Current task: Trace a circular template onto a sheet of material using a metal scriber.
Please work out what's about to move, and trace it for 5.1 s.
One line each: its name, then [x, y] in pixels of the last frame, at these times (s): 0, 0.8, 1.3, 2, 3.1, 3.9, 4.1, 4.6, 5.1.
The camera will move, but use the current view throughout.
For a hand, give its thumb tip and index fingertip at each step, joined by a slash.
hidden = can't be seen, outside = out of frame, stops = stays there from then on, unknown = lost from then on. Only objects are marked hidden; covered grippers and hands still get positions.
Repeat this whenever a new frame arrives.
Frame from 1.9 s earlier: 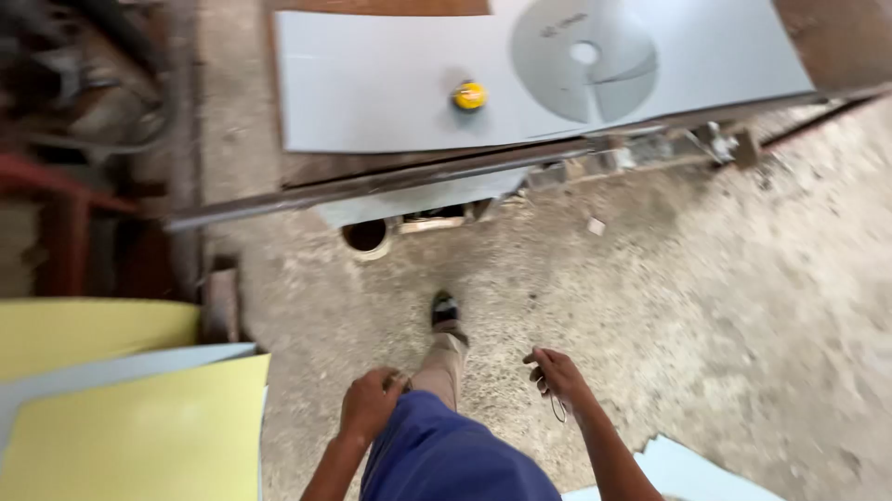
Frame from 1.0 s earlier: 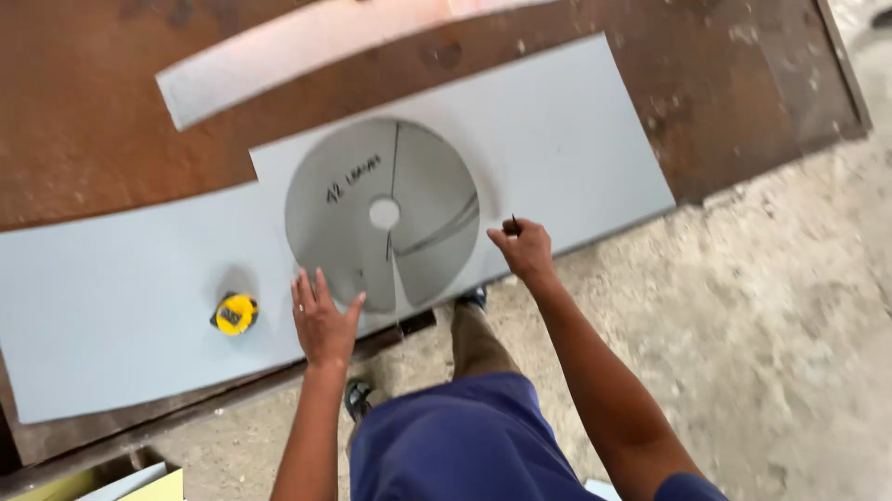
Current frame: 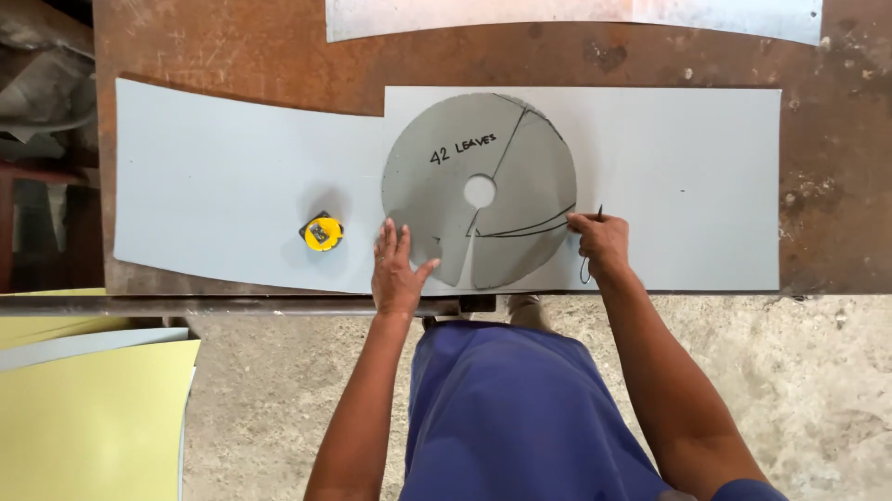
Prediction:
grey circular template marked 42 LEAVES: [479, 191] [469, 194] [470, 193] [482, 195] [489, 193] [507, 202] [507, 208] stops
thin metal scriber: [594, 234] [581, 235] [579, 205] [601, 216] [599, 205] [615, 244] [612, 252] hidden hidden
left hand: [436, 265]/[400, 227] [435, 262]/[399, 229] [467, 229]/[413, 207] [416, 237]/[387, 227] [421, 232]/[410, 229] [458, 249]/[449, 231] [460, 252]/[449, 234] [490, 281]/[485, 264] [514, 288]/[503, 276]
right hand: [566, 218]/[568, 222] [576, 221]/[571, 225] [580, 200]/[580, 208] [590, 205]/[583, 217] [580, 206]/[582, 217] [583, 219]/[588, 230] [579, 224]/[584, 236] [582, 261]/[584, 267] [561, 284]/[564, 285]

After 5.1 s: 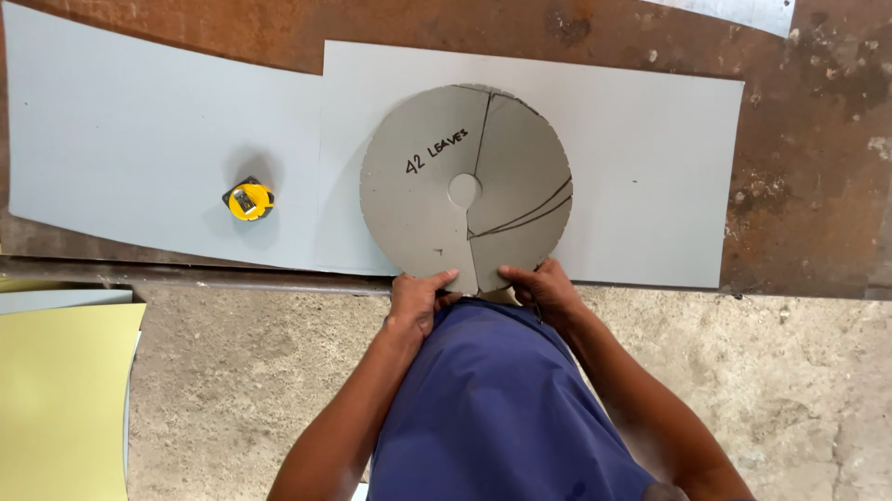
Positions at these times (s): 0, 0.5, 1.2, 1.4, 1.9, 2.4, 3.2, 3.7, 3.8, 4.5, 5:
grey circular template marked 42 LEAVES: [464, 191] [466, 191] [431, 162] stops
thin metal scriber: hidden hidden [517, 254] [565, 227] [550, 194] stops
left hand: [455, 272]/[447, 259] [455, 272]/[446, 261] [391, 242]/[388, 244] [371, 241]/[353, 255] [360, 206]/[324, 164] [354, 199]/[322, 160] [353, 199]/[321, 160] [356, 204]/[323, 163] [359, 207]/[323, 163] [365, 218]/[330, 173] [366, 221]/[331, 178]
right hand: [503, 272]/[508, 274] [500, 272]/[508, 275] [499, 259]/[506, 276] [544, 231]/[540, 242] [525, 193]/[527, 199] [523, 189]/[529, 197] stops

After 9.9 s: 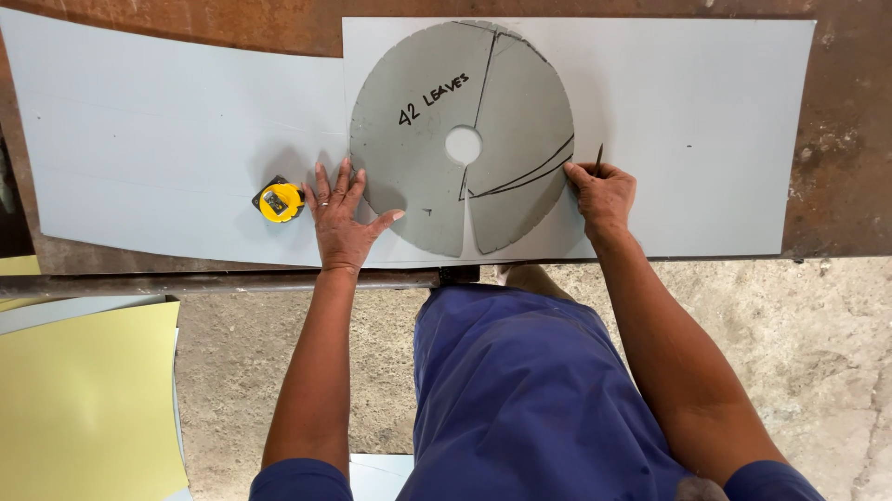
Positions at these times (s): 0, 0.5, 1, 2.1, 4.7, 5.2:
grey circular template marked 42 LEAVES: [463, 143] [463, 143] [470, 143] [615, 185] hidden [581, 138]
thin metal scriber: [599, 164] [599, 164] [592, 180] [736, 219] hidden [691, 196]
rectangular sheet with grey and yellow sides: [580, 139] [580, 139] [580, 139] [575, 142] [619, 82] [657, 135]
left hand: [403, 216]/[362, 173] [403, 218]/[362, 175] [413, 212]/[365, 167] [357, 159]/[338, 180] [394, 43]/[353, 66] [428, 205]/[406, 236]
right hand: [569, 164]/[572, 168] [570, 169]/[574, 174] [564, 165]/[579, 172] [721, 202]/[714, 203] unknown

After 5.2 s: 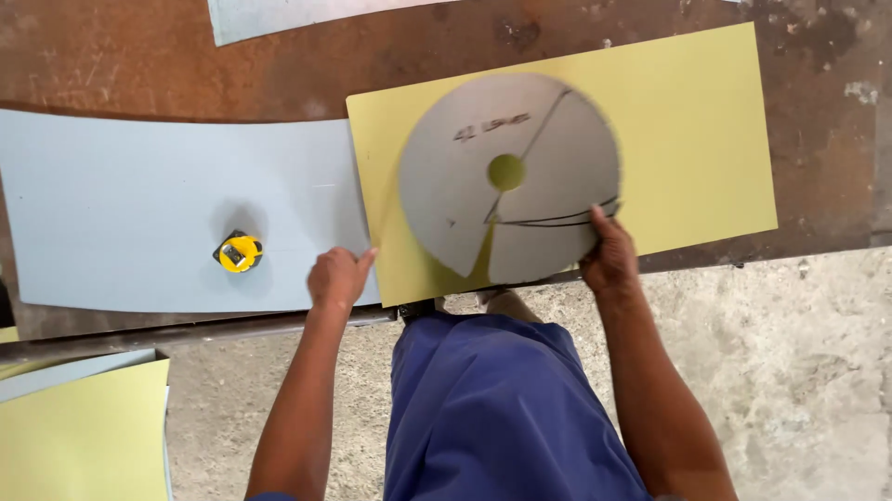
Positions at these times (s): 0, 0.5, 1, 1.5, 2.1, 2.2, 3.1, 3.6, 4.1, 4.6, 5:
grey circular template marked 42 LEAVES: [507, 173] [464, 189] stops
thin metal scriber: [610, 216] [562, 218] [563, 218] [567, 197] [567, 187] [570, 189] [571, 185] [575, 183] [582, 192] stops
left hand: [374, 244]/[358, 274] [382, 246]/[364, 243] [388, 252]/[370, 195] [394, 263]/[372, 214] [400, 266]/[365, 202] stops
right hand: [599, 209]/[590, 204] [534, 227]/[555, 235] [534, 229]/[562, 244] [539, 216]/[568, 217] [543, 212]/[574, 214] [544, 212]/[574, 212] [545, 203]/[574, 203] [546, 201]/[572, 204] [551, 199]/[567, 205] stops

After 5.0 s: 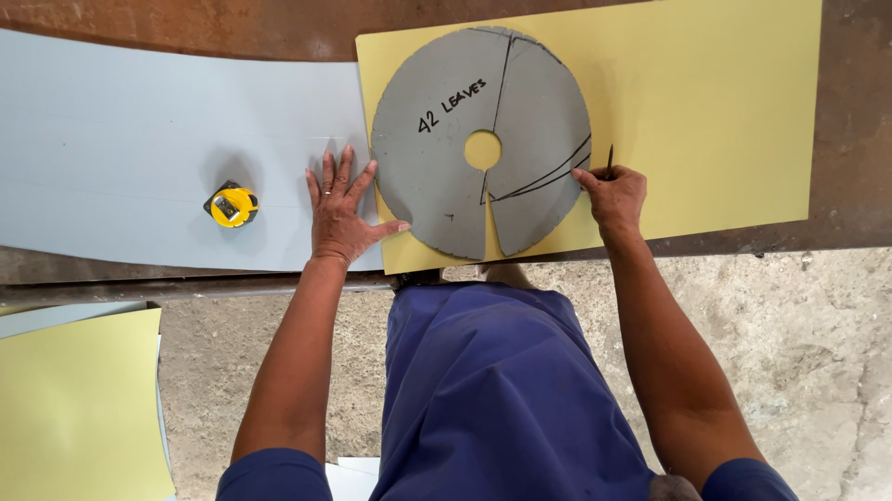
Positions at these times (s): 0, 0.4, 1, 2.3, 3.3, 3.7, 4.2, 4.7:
thin metal scriber: [609, 164] [611, 164] [609, 165] [497, 141] [475, 126] [504, 134] [488, 147] [465, 154]
left hand: [407, 231]/[374, 163] [407, 231]/[373, 165] [407, 233]/[373, 166] [459, 206]/[475, 103] [452, 203]/[469, 104] stops
right hand: [575, 172]/[586, 176] [574, 172]/[586, 177] [572, 174]/[586, 180] [503, 143]/[497, 138] [487, 131]/[487, 135] [503, 143]/[506, 143] [491, 153]/[490, 146] [468, 158]/[464, 153]

